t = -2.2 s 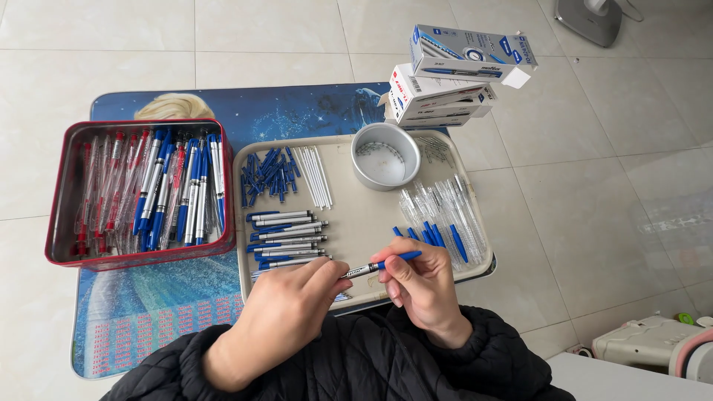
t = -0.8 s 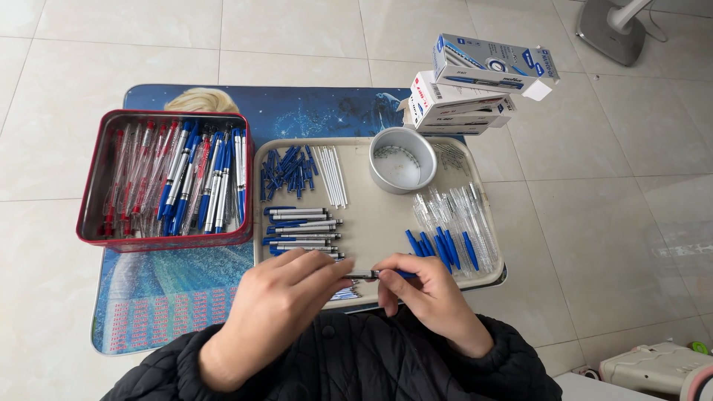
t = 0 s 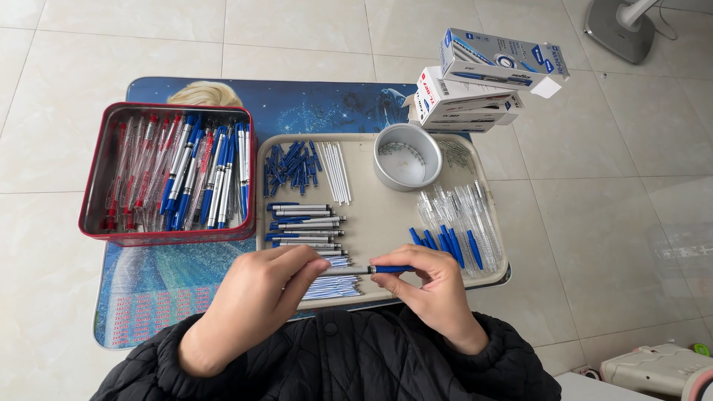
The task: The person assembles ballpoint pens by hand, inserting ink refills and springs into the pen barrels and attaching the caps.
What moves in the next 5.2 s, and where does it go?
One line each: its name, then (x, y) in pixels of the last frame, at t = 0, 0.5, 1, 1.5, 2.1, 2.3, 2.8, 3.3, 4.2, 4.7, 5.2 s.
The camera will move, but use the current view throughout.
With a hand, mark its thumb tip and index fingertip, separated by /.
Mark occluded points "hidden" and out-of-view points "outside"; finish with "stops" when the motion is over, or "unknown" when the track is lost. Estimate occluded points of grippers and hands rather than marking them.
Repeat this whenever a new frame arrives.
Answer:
silver pen barrel with blue clip: (336, 271) (339, 266) (340, 266) (339, 264) (309, 249) (315, 253) stops
blue pen grip section: (393, 268) (399, 265) (396, 267) (399, 265) (419, 266) (428, 259) (415, 268) (426, 263) (435, 265) (445, 155) (465, 168)
thin white ink refill: hidden hidden hidden hidden (379, 260) (391, 249) (373, 264) (354, 247) (356, 193) (357, 170) (357, 170)
left hand: (327, 271)/(309, 275) (334, 284)/(334, 257) (331, 272)/(320, 263) (334, 272)/(332, 262) (307, 252)/(306, 244) (297, 236)/(293, 231) (334, 276)/(335, 241) (312, 249)/(314, 249) (348, 201)/(339, 198) (291, 147)/(281, 145) (279, 150)/(270, 149)
right hand: (373, 277)/(372, 264) (378, 275)/(377, 262) (376, 276)/(376, 263) (378, 274)/(375, 260) (389, 264)/(386, 262) (400, 254)/(397, 253) (384, 268)/(382, 267) (397, 259)/(394, 258) (407, 259)/(408, 257) (424, 160)/(423, 154) (444, 163)/(440, 164)

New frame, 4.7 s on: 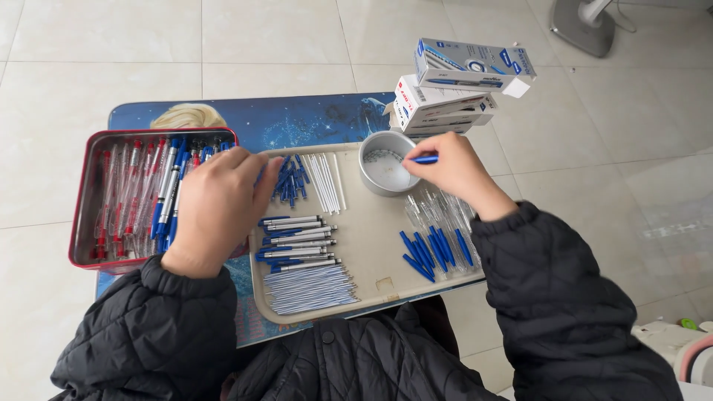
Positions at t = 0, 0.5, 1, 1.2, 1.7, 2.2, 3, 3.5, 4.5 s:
blue pen grip section: (426, 159) (446, 170) hidden hidden hidden hidden hidden hidden hidden
silver pen barrel with blue clip: hidden hidden hidden hidden hidden hidden (356, 250) (356, 274) (332, 231)
blue pen grip section: hidden hidden hidden hidden hidden hidden (401, 245) (405, 275) (377, 231)
left hand: (277, 164)/(266, 163) (265, 168)/(257, 168) (273, 167)/(250, 191) (266, 165)/(242, 190) (227, 200)/(192, 199) (224, 194)/(212, 216) (348, 248)/(348, 243) (352, 266)/(352, 281) (335, 231)/(332, 227)
right hand: (406, 166)/(405, 160) (426, 167)/(422, 168) (444, 224)/(445, 225) (449, 222)/(451, 220) (420, 225)/(418, 223) (388, 236)/(387, 242) (379, 227)/(407, 262) (389, 248)/(402, 284) (370, 231)/(362, 230)

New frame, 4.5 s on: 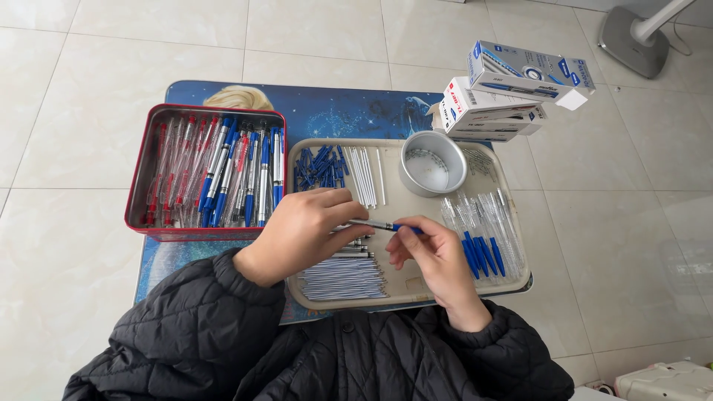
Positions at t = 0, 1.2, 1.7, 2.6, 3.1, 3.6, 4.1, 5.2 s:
silver pen barrel with blue clip: (365, 223) (373, 219) (371, 216) (366, 220) (321, 207) (326, 204) stops
blue pen grip section: (409, 228) (415, 225) (418, 224) (417, 241) (440, 237) (418, 250) (455, 244) (489, 229)
thin white ink refill: hidden hidden hidden hidden (409, 218) (379, 240) hidden hidden
left hand: (368, 224)/(365, 220) (362, 215)/(362, 216) (361, 217)/(362, 214) (358, 207)/(351, 210) (325, 228)/(329, 228) (357, 258)/(361, 233) (352, 192)/(355, 187) (361, 210)/(363, 215)
right hand: (401, 228)/(392, 227) (403, 225)/(397, 218) (403, 227)/(398, 218) (396, 234)/(394, 229) (416, 225)/(417, 224) (388, 245)/(390, 245) (426, 232)/(422, 235) (457, 223)/(455, 220)

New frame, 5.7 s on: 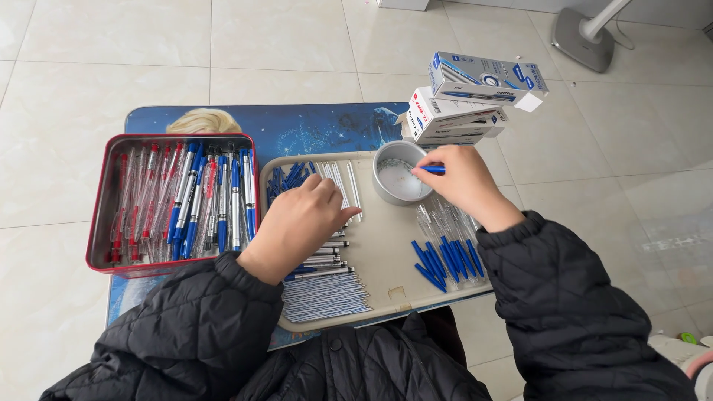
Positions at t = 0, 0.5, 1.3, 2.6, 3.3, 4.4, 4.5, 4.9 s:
silver pen barrel with blue clip: hidden hidden hidden (380, 294) (391, 300) (344, 270) stops
blue pen grip section: hidden hidden hidden (420, 277) (438, 278) (399, 260) stops
left hand: (354, 212)/(329, 199) (336, 200)/(317, 192) (244, 211)/(226, 223) (374, 302)/(360, 311) (384, 306)/(369, 317) (329, 282)/(320, 276) (325, 279)/(316, 290) (323, 275)/(318, 277)
right hand: (419, 170)/(417, 168) (456, 212)/(458, 211) (432, 231)/(430, 226) (424, 254)/(424, 292) (475, 257)/(444, 273) (385, 269)/(377, 259) stops

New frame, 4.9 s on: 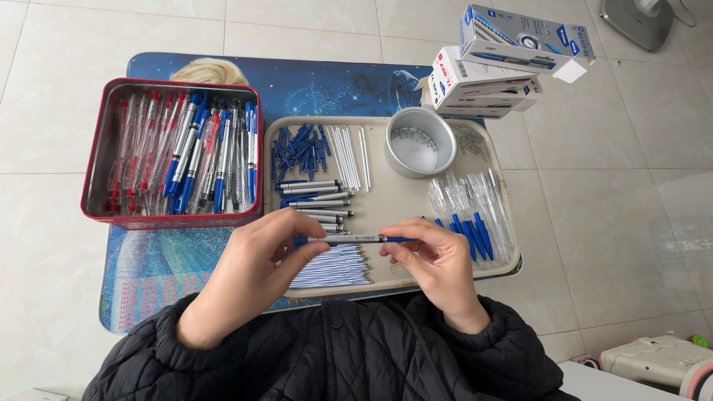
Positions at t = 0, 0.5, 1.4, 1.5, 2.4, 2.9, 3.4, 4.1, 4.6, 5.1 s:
silver pen barrel with blue clip: (343, 238) (341, 237) (331, 239) (309, 224) (310, 224) hidden hidden hidden hidden hidden
blue pen grip section: (401, 238) (399, 242) (410, 251) (419, 247) (432, 260) (506, 206) (448, 155) hidden hidden hidden
thin white ink refill: hidden hidden hidden (378, 237) (384, 253) (358, 152) hidden hidden hidden hidden
left hand: (323, 246)/(317, 247) (322, 244)/(318, 235) (311, 237)/(306, 239) (293, 225)/(290, 228) (362, 253)/(363, 249) (342, 184)/(346, 192) (366, 185)/(349, 186) (255, 141)/(246, 150) (221, 149)/(214, 156) (246, 172)/(215, 183)
right hand: (386, 248)/(380, 235) (383, 250)/(379, 235) (380, 250)/(376, 244) (388, 245)/(386, 244) (399, 258)/(398, 256) (473, 197)/(476, 192) (434, 156)/(431, 151) (505, 210)/(507, 203) (538, 210)/(539, 212) (431, 219)/(423, 213)

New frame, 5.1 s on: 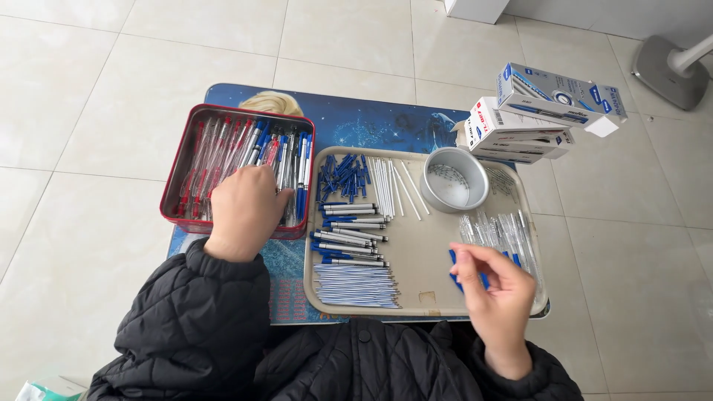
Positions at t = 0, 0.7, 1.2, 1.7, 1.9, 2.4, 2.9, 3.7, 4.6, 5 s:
silver pen barrel with blue clip: hidden (347, 250) (374, 278) (381, 268) (375, 272) (373, 270) (375, 265) (378, 257) (355, 245) (364, 244)
blue pen grip section: hidden (408, 275) (426, 294) (441, 278) (435, 282) (427, 284) (427, 271) (435, 266) (462, 267) (451, 271)
thin white ink refill: hidden hidden hidden hidden hidden hidden hidden hidden (428, 261) (413, 269)
left hand: (294, 194)/(267, 201) (386, 275)/(389, 263) (392, 287)/(392, 280) (384, 275)/(375, 269) (374, 260)/(359, 276) (374, 260)/(370, 261) (374, 258)/(370, 259) (359, 251)/(359, 256) (341, 242)/(349, 240) (398, 295)/(397, 263)
right hand: (463, 254)/(455, 248) (426, 274)/(411, 259) (404, 297)/(399, 299) (413, 284)/(420, 274) (411, 288)/(414, 277) (405, 289)/(410, 275) (411, 282)/(405, 262) (417, 271)/(412, 263) (438, 264)/(441, 264) (426, 271)/(428, 274)

